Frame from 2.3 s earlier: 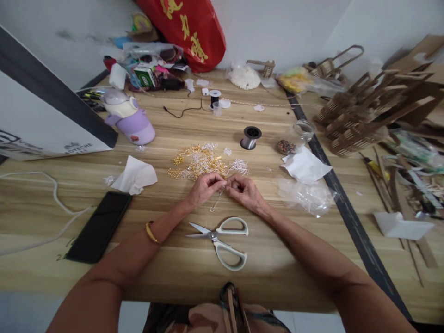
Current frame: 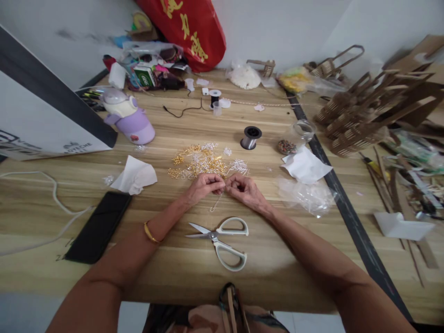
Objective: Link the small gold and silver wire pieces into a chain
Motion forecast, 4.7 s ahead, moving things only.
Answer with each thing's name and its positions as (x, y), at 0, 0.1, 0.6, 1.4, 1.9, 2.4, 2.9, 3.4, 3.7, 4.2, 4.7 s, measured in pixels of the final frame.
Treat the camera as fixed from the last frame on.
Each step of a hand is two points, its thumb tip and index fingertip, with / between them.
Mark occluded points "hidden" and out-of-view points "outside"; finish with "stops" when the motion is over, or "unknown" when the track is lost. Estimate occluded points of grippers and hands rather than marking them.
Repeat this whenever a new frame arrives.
right hand: (225, 189)/(227, 189) (225, 189)/(227, 189) (225, 188)/(227, 189) (228, 185)/(229, 188) (229, 185)/(227, 187) (234, 179)/(230, 176) (228, 186)/(224, 184) (229, 183)/(226, 185) (230, 184)/(228, 186) (226, 187)/(226, 184) (226, 187)/(226, 186)

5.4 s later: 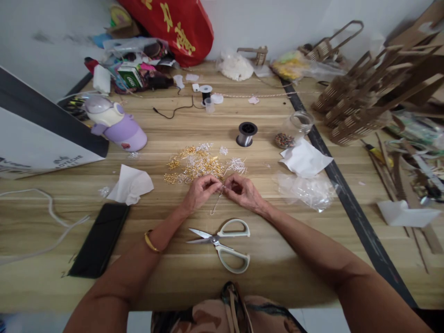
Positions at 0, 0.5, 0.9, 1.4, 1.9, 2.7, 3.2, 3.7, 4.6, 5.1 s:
left hand: (222, 185)/(220, 188) (223, 185)/(220, 188) (223, 185)/(220, 187) (223, 185)/(221, 187) (223, 187)/(221, 188) (227, 191)/(222, 191) stops

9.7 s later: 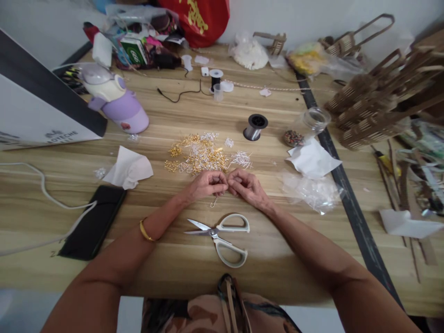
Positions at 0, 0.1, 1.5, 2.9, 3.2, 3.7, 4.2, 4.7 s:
small beaded wire chain: (217, 195) (217, 195) (218, 196) (220, 192) (220, 192) (221, 189) (221, 189) (224, 185)
left hand: (230, 189)/(226, 188) (230, 189)/(227, 188) (231, 191)/(226, 189) (223, 180)/(221, 183) (221, 180)/(221, 183) (226, 176)/(225, 178) (225, 176)/(226, 171) (223, 173)/(224, 172)

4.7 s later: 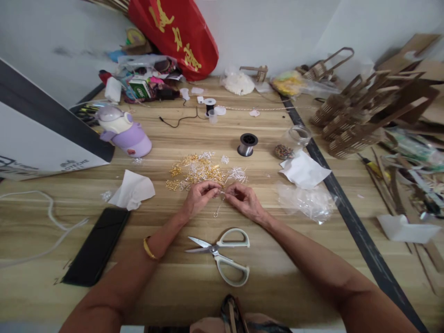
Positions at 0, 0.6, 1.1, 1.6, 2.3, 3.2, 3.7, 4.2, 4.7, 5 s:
left hand: (220, 190)/(221, 188) (224, 197)/(222, 196) (221, 193)/(223, 197) (224, 197)/(222, 196) (224, 197)/(223, 195) (223, 195)/(221, 195) (224, 195)/(221, 195) (227, 200)/(222, 199) stops

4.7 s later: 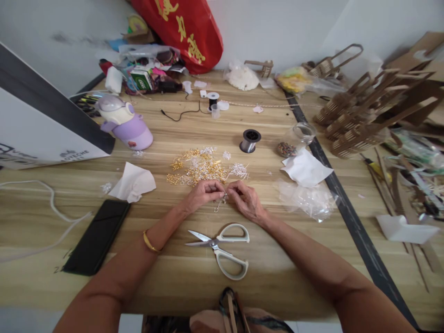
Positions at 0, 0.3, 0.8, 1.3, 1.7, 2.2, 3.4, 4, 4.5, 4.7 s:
white-handled scissors: (217, 245) (217, 245) (217, 245) (217, 245) (217, 245) (216, 246) (239, 206) (235, 205) stops
right hand: (229, 192)/(228, 193) (229, 193)/(228, 194) (229, 192)/(228, 194) (234, 184)/(232, 179) (234, 253)/(229, 241) (228, 260)/(214, 237) (236, 228)/(237, 202) (236, 219)/(233, 201) stops

